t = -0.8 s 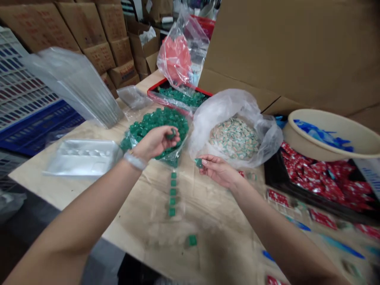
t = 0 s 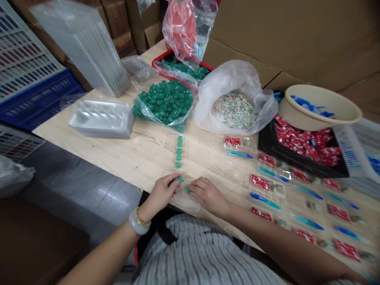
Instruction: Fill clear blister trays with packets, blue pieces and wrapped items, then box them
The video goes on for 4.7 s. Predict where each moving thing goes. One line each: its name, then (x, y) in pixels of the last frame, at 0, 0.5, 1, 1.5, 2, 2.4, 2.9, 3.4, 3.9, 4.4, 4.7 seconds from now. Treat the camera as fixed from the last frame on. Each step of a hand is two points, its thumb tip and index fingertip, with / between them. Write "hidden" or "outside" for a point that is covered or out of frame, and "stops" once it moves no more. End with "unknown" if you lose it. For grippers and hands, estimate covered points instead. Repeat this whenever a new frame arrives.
green translucent piece: (179, 180) (181, 180) (187, 176) (184, 180) (180, 189) (184, 190) (187, 186) stops
green translucent piece: hidden hidden hidden hidden (165, 182) (168, 184) (173, 184) (178, 187) (182, 188) (183, 188) (180, 186)
left hand: (180, 181)/(181, 175) (182, 181)/(184, 174) (187, 178)/(189, 176) (185, 178)/(187, 181) (166, 187)/(170, 180) (171, 187)/(172, 179) (177, 188)/(175, 174) (177, 186)/(179, 181) (181, 193)/(182, 187) (178, 191)/(183, 188) (170, 179)/(178, 170)
right hand: (190, 193)/(186, 190) (189, 187)/(185, 180) (188, 179)/(188, 173) (186, 185)/(184, 178) (182, 190)/(178, 191) (185, 193)/(182, 190) (179, 184)/(177, 183) (179, 183)/(181, 186) (186, 183)/(182, 186) (187, 184)/(181, 184) (186, 175)/(182, 175)

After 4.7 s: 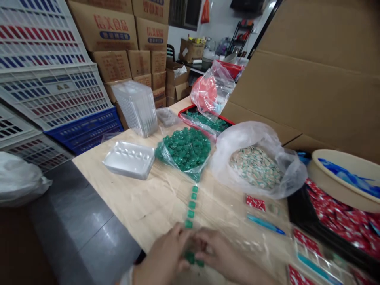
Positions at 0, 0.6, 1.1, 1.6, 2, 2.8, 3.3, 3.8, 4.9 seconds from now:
green translucent piece: hidden hidden (193, 154) (195, 191) (192, 216) (185, 258) (178, 256) stops
green translucent piece: hidden hidden hidden (181, 189) (180, 212) (160, 253) (169, 246) (174, 218) (173, 212)
left hand: (180, 245)/(190, 232) (175, 144)/(174, 143) (193, 155)/(192, 152) (195, 191)/(193, 193) (193, 214)/(194, 217) (177, 249)/(175, 255) (174, 253)/(173, 238) (180, 223)/(175, 219) (169, 209)/(171, 214)
right hand: (200, 245)/(194, 243) (183, 144)/(180, 143) (192, 156)/(197, 154) (195, 198)/(197, 195) (195, 222)/(200, 215) (186, 266)/(183, 262) (180, 250)/(177, 239) (180, 220)/(184, 219) (175, 208)/(178, 209)

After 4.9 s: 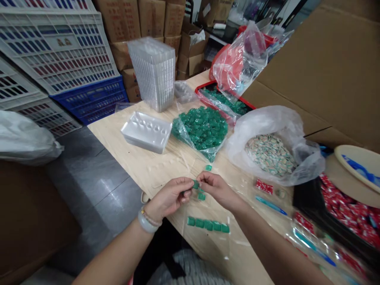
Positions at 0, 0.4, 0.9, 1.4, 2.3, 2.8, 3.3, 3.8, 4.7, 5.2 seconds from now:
green translucent piece: (196, 184) (182, 157) stops
green translucent piece: hidden (166, 172) (173, 167) (181, 174) (179, 181) (171, 161) (175, 160) stops
left hand: (194, 182)/(194, 186) (170, 165)/(172, 166) (174, 168)/(173, 163) (182, 175)/(180, 170) (177, 180)/(179, 181) (166, 169)/(169, 170) (168, 170)/(171, 168) (175, 164)/(178, 160) (199, 114)/(198, 113) (193, 116)/(195, 117)
right hand: (197, 181)/(198, 183) (181, 160)/(179, 159) (181, 166)/(177, 160) (182, 174)/(184, 173) (180, 182)/(180, 179) (173, 162)/(173, 161) (182, 161)/(181, 157) (182, 166)/(183, 167) (223, 102)/(221, 102) (197, 121)/(194, 118)

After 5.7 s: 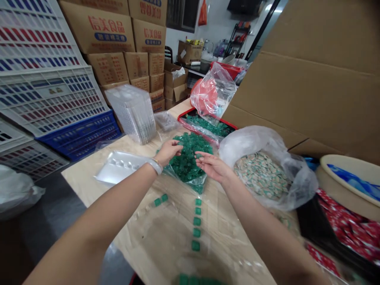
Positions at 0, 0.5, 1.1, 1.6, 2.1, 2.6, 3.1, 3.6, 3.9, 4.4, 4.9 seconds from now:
green translucent piece: (198, 157) (177, 209) (150, 209) (151, 211) (152, 211) (157, 213) stops
green translucent piece: hidden (165, 230) (130, 230) (131, 229) (136, 224) (145, 226) (152, 215) (152, 214) (150, 214) hidden hidden
green translucent piece: hidden hidden (122, 250) (124, 247) (126, 246) (133, 246) hidden hidden hidden (147, 217) (154, 212)
left hand: (183, 149)/(185, 147) (172, 212)/(173, 214) (128, 234)/(128, 223) (131, 228)/(133, 221) (133, 232)/(137, 218) (140, 228)/(145, 221) (130, 229)/(136, 220) (132, 226)/(137, 224) (134, 226)/(137, 226) (146, 218)/(150, 204) (152, 211)/(154, 208)
right hand: (200, 159)/(198, 153) (174, 216)/(174, 206) (149, 212)/(151, 211) (150, 215)/(147, 212) (151, 216)/(151, 214) (143, 231)/(136, 227) (147, 226)/(145, 223) (147, 219)/(148, 216) (147, 220)/(147, 216) (195, 145)/(192, 144) (215, 130)/(212, 128)

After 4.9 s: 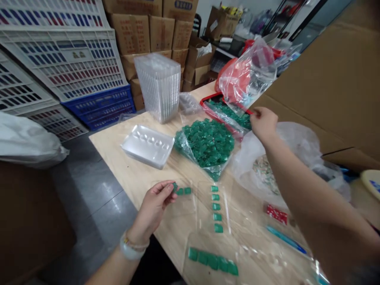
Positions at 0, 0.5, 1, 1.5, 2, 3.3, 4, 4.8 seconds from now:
green translucent piece: (175, 188) (169, 200) (170, 205) (170, 213) (162, 223) (154, 192) (156, 191) (158, 189)
left hand: (175, 186)/(174, 184) (165, 201)/(168, 194) (156, 202)/(160, 195) (169, 213)/(167, 205) (161, 218)/(159, 224) (150, 201)/(153, 187) (223, 140)/(217, 147) (203, 125)/(203, 122)
right hand: (248, 118)/(244, 116) (176, 200)/(173, 200) (173, 206)/(171, 203) (170, 217)/(164, 207) (163, 225)/(158, 220) (153, 197)/(153, 190) unknown

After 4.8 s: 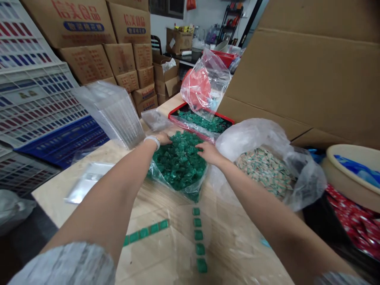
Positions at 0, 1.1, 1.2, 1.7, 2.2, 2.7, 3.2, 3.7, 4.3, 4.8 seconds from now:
green translucent piece: hidden (262, 255) (270, 260) (246, 243) (248, 247) (249, 251) stops
green translucent piece: hidden (251, 269) (257, 279) (255, 261) (253, 247) (250, 230) (243, 237) stops
left hand: (173, 142)/(171, 140) (270, 256)/(263, 259) (280, 272)/(272, 271) (236, 236)/(244, 234) (256, 260)/(254, 242) (246, 237)/(242, 227) (244, 237)/(246, 231) (236, 160)/(235, 159) (231, 173)/(234, 170) (188, 129)/(186, 137)
right hand: (200, 151)/(195, 148) (266, 254)/(260, 246) (272, 267)/(264, 258) (254, 247)/(249, 244) (260, 258)/(253, 246) (255, 240)/(247, 230) (259, 226)/(251, 213) (251, 186)/(245, 183) (247, 182)/(244, 182) (221, 147)/(219, 147)

